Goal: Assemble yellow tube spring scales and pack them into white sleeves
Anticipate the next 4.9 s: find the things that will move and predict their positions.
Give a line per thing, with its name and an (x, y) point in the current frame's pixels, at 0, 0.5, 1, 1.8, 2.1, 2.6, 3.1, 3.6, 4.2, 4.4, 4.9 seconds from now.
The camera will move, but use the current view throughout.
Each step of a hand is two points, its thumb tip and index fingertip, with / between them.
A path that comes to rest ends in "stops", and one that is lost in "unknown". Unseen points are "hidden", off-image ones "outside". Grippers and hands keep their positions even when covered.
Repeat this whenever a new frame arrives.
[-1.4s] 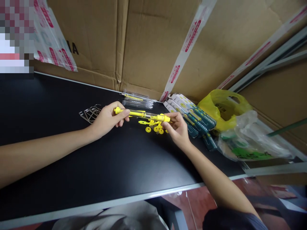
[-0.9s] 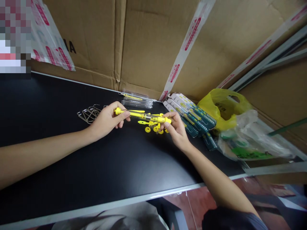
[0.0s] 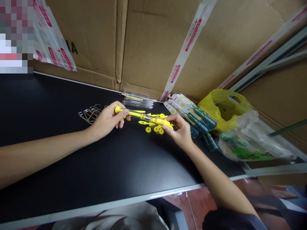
yellow tube spring scale: (142, 116) (144, 117) (143, 117) (142, 117) (143, 117) (143, 117) (142, 117) (142, 117) (146, 120) (145, 127) (126, 142)
left hand: (130, 110)/(125, 113) (129, 110)/(125, 114) (129, 112)/(125, 113) (129, 111)/(124, 114) (129, 111)/(124, 113) (129, 111)/(125, 113) (129, 111)/(124, 113) (129, 111)/(124, 113) (135, 120)/(133, 122) (140, 132)/(142, 129) (142, 129)/(140, 132)
right hand: (161, 127)/(165, 122) (161, 127)/(165, 122) (161, 127)/(164, 121) (160, 128)/(163, 121) (161, 126)/(164, 121) (161, 127)/(164, 122) (161, 127)/(164, 123) (161, 127)/(163, 123) (167, 122)/(169, 116) (165, 120)/(165, 114) (128, 111)/(126, 108)

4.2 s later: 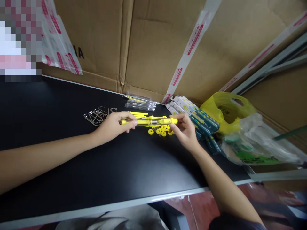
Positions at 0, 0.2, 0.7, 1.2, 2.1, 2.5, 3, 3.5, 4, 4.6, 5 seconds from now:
yellow tube spring scale: (149, 122) (148, 129) (129, 144) (129, 145) (127, 141) (124, 139) (124, 141) (122, 144) (120, 145) stops
metal wire handle loop: (113, 111) (113, 111) (113, 111) (109, 112) (117, 101) (156, 126) (154, 128) (150, 128) stops
left hand: (138, 123)/(137, 124) (144, 134)/(145, 132) (145, 132)/(143, 134) (145, 133)/(142, 135) (143, 130)/(145, 127) (138, 127)/(138, 122) (143, 127)/(140, 129) (141, 129)/(138, 130) (142, 129)/(138, 131) (141, 131)/(138, 133) (145, 126)/(137, 132)
right hand: (170, 124)/(172, 119) (168, 123)/(168, 117) (132, 114)/(129, 110) (113, 114)/(113, 114) (125, 105)/(128, 103) (155, 117)/(160, 115) (151, 125)/(158, 124) (153, 121)/(160, 126) (151, 123)/(155, 131) (150, 124)/(154, 133) (144, 129)/(150, 135)

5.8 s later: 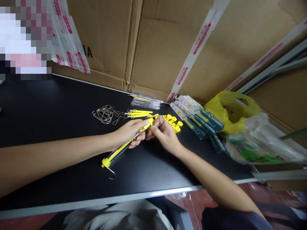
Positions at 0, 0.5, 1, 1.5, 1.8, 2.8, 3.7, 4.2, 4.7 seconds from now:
yellow tube spring scale: (128, 142) (127, 142) (128, 141) (132, 144) (134, 146) (153, 128) (159, 123) (170, 114) (174, 115)
metal wire handle loop: (159, 122) (158, 123) (159, 121) (162, 123) (164, 121) (173, 111) (164, 107) (175, 105) (187, 103)
left hand: (150, 120)/(145, 131) (147, 122)/(137, 137) (147, 121)/(139, 138) (151, 126)/(149, 131) (155, 131)/(151, 132) (152, 129)/(159, 131) (158, 131)/(158, 127) (159, 136)/(158, 129) (160, 140)/(159, 132)
right hand: (150, 126)/(155, 130) (152, 127)/(155, 131) (152, 126)/(155, 129) (162, 116)/(163, 122) (159, 120)/(164, 124) (175, 107)/(175, 112) (162, 115)/(158, 113) (175, 107)/(169, 105) (183, 103)/(177, 101)

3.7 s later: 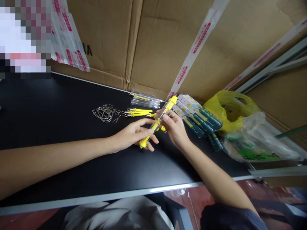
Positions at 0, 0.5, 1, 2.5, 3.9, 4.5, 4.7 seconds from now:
yellow tube spring scale: (159, 122) (170, 113) (174, 113) (164, 115) (137, 133) stops
metal wire handle loop: (164, 105) (175, 104) (186, 102) hidden (151, 124) (148, 120) (148, 124)
left hand: (158, 130)/(157, 126) (159, 135)/(158, 127) (160, 139)/(159, 131) (159, 131)/(156, 127) (151, 124)/(152, 116) stops
right hand: (162, 114)/(158, 112) (175, 106)/(169, 104) (182, 101)/(176, 100) (168, 112)/(163, 107) (192, 109)/(196, 105) (193, 108)/(195, 103) (192, 106)/(195, 100)

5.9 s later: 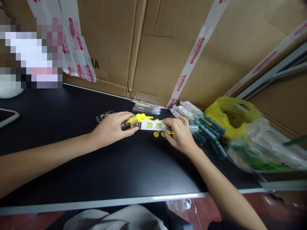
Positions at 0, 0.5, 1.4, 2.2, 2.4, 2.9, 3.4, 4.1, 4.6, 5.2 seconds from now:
yellow tube spring scale: (121, 126) (121, 129) (124, 130) (121, 135) (122, 135) (127, 133) (140, 119) (149, 117) (160, 126) (158, 129)
white and teal packaging sleeve: (169, 127) (168, 130) (176, 125) (170, 129) (169, 130) (164, 133) (173, 125) (177, 123) (171, 127) (168, 130)
left hand: (138, 127)/(133, 125) (141, 134)/(140, 122) (141, 131)/(138, 124) (135, 138)/(136, 131) (136, 139)/(138, 125) (131, 136)/(143, 119) (130, 113)/(130, 111) (133, 114)/(129, 114) (135, 124)/(135, 125) (136, 124)/(137, 126)
right hand: (165, 131)/(162, 123) (164, 133)/(161, 125) (172, 128)/(170, 119) (165, 133)/(157, 129) (164, 133)/(157, 129) (159, 137)/(152, 130) (168, 128)/(164, 119) (172, 125)/(169, 116) (167, 130)/(162, 121) (164, 134)/(158, 123)

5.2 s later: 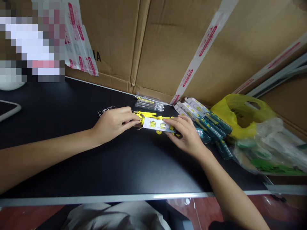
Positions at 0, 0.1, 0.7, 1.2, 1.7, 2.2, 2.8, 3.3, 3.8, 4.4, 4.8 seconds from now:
white and teal packaging sleeve: (172, 128) (172, 128) (165, 134) (167, 131) (170, 128) stops
left hand: (139, 121)/(140, 122) (138, 121)/(140, 122) (135, 124)/(138, 131) (137, 124)/(140, 128) (140, 124)/(140, 124) (139, 125)/(139, 127) (137, 125)/(143, 109) (138, 125)/(139, 122) (140, 126)/(139, 124) (141, 120)/(139, 119) (141, 119)/(137, 118)
right hand: (168, 131)/(162, 120) (167, 133)/(162, 120) (160, 138)/(155, 126) (162, 136)/(158, 124) (166, 132)/(162, 121) (164, 135)/(159, 123) (166, 132)/(163, 120) (165, 134)/(159, 123) stops

